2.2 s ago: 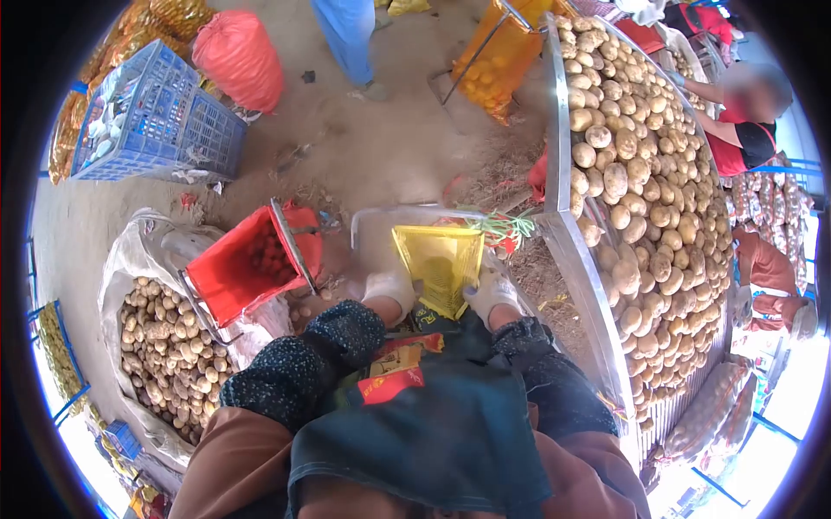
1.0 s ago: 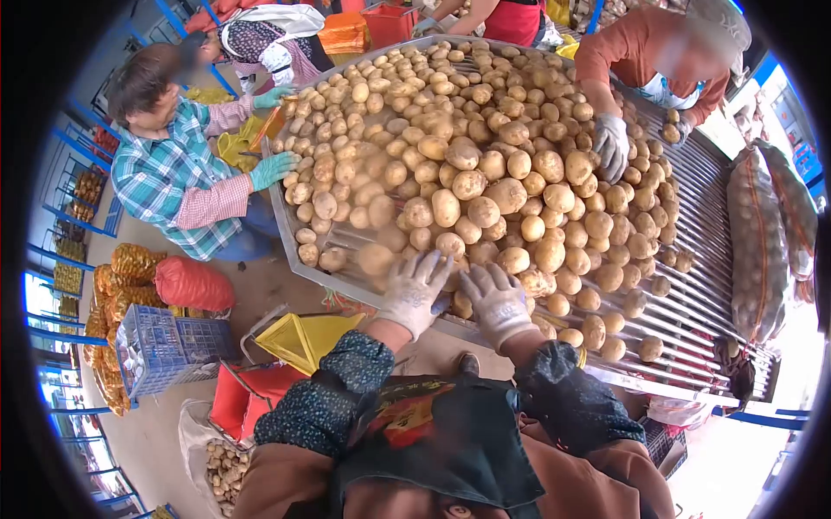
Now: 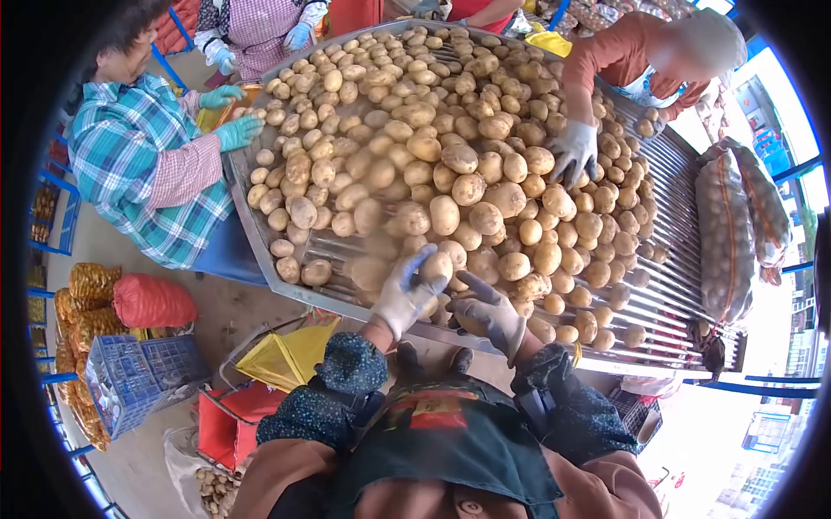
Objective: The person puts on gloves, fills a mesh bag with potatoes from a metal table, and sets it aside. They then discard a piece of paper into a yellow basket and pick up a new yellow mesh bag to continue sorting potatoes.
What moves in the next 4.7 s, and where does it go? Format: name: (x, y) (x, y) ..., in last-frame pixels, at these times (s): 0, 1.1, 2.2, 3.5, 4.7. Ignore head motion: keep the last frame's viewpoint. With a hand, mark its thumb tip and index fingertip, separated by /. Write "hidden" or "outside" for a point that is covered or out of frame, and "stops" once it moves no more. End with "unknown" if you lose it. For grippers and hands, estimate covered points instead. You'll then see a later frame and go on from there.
pale oval potato: (436, 269) (263, 362) hidden hidden hidden
left hand: (449, 283)/(437, 244) (252, 376)/(263, 367) (389, 285)/(372, 243) (354, 280)/(365, 252) (449, 233)/(445, 203)
right hand: (465, 306)/(460, 277) (311, 373)/(309, 370) (546, 341)/(552, 322) (545, 342)/(551, 320) (521, 276)/(493, 262)

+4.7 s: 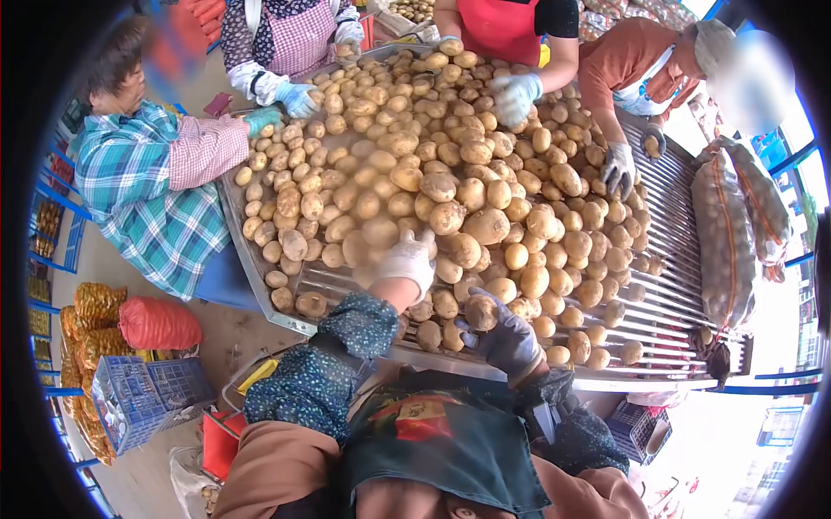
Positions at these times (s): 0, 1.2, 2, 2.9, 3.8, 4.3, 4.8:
dark round potato: (480, 311) (400, 354) (500, 364) (459, 319) hidden hidden hidden
pale oval potato: hidden hidden (336, 312) hidden hidden (284, 388) hidden
tan oval potato: hidden hidden hidden (391, 292) (357, 299) (292, 362) hidden
left hand: (432, 263)/(428, 233) (259, 373)/(244, 368) (327, 318)/(348, 285) (374, 299)/(372, 257) (364, 323)/(359, 285) (267, 374)/(291, 346) (258, 387)/(256, 386)
right hand: (501, 304)/(474, 291) (406, 334)/(386, 339) (496, 350)/(487, 345) (450, 325)/(456, 297) (445, 296)/(452, 270) (407, 291)/(410, 256) (399, 298)/(400, 269)

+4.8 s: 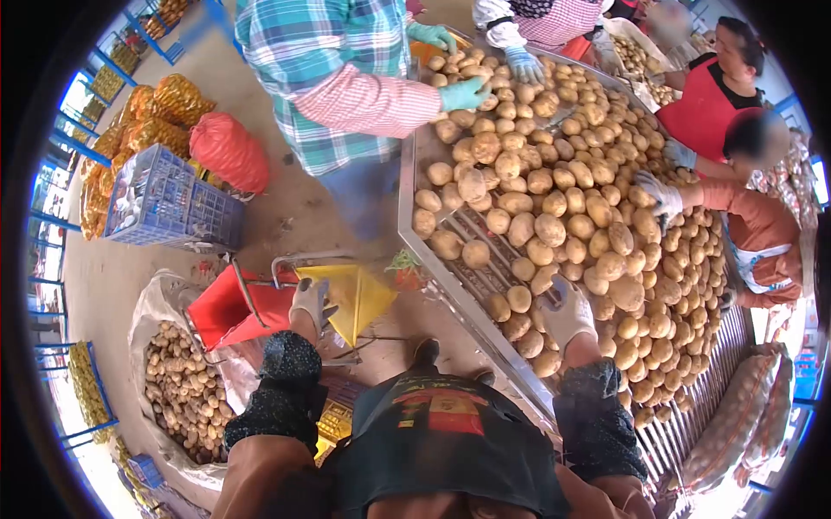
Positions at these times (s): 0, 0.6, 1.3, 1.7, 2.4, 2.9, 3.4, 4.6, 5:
dark round potato: (551, 297) (567, 378) hidden hidden hidden hidden hidden hidden hidden
tan round potato: hidden hidden (500, 296) (320, 281) hidden hidden hidden hidden hidden
brown round potato: hidden (499, 263) (497, 334) (331, 306) hidden hidden hidden hidden hidden
brown oval potato: hidden hidden hidden hidden (635, 455) (630, 484) (643, 488) (658, 477) (637, 453)
tan round potato: hidden hidden hidden hidden (636, 455) (636, 455) (636, 455) (662, 455) (634, 427)
blemished tan potato: hidden hidden hidden hidden hidden hidden (662, 404) hidden (628, 430)
left hand: (325, 281)/(319, 278) (499, 273)/(515, 252) (485, 276)/(523, 290) (311, 268)/(325, 274) (531, 322)/(542, 307) (612, 398)/(629, 380) (671, 398)/(668, 390) (616, 456)/(624, 441) (655, 403)/(651, 409)
right hand: (544, 302)/(556, 278) (561, 370)/(571, 349) (562, 368)/(587, 337) (624, 352)/(645, 347) (644, 445)/(644, 441) (642, 475)/(641, 468) (654, 480)/(653, 472) (673, 470)/(667, 453) (643, 441)/(642, 428)

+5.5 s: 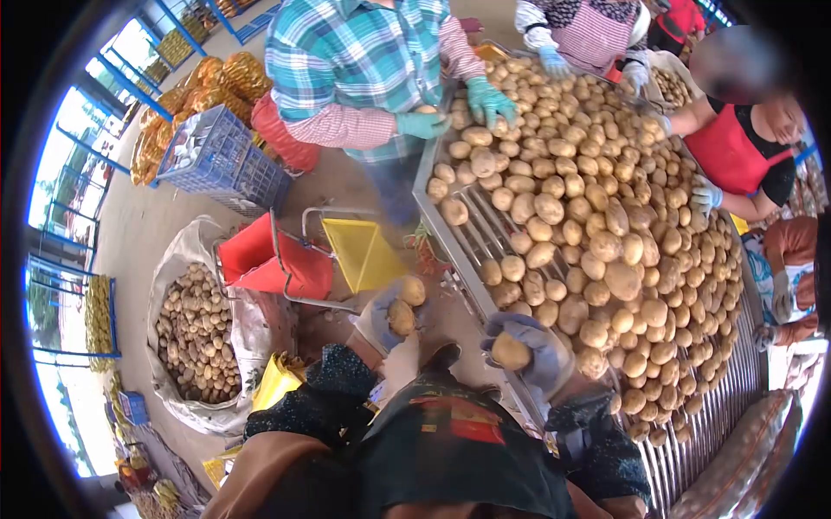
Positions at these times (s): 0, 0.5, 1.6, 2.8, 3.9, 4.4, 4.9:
brown oval potato: (510, 350) (380, 269) hidden hidden hidden hidden hidden
smooth round potato: hidden hidden hidden (664, 476) (688, 430) (682, 466) (672, 474)
blemished tan potato: hidden hidden hidden (695, 439) (707, 414) (703, 447) (692, 455)
yellow oval potato: hidden hidden hidden (649, 385) (661, 397) (673, 399) (685, 401)
pale oval potato: hidden hidden hidden hidden (701, 380) (693, 392) (707, 397)
left hand: (394, 283)/(416, 278) (316, 282)/(331, 280) (628, 393)/(647, 378) (667, 378)/(669, 371) (678, 391)/(676, 387) (686, 395)/(695, 378) (713, 386)/(703, 393)
right hand: (521, 327)/(499, 319) (379, 244)/(377, 253) (615, 420)/(632, 406) (679, 469)/(674, 456) (700, 414)/(706, 403) (702, 461)/(698, 428) (695, 465)/(688, 435)

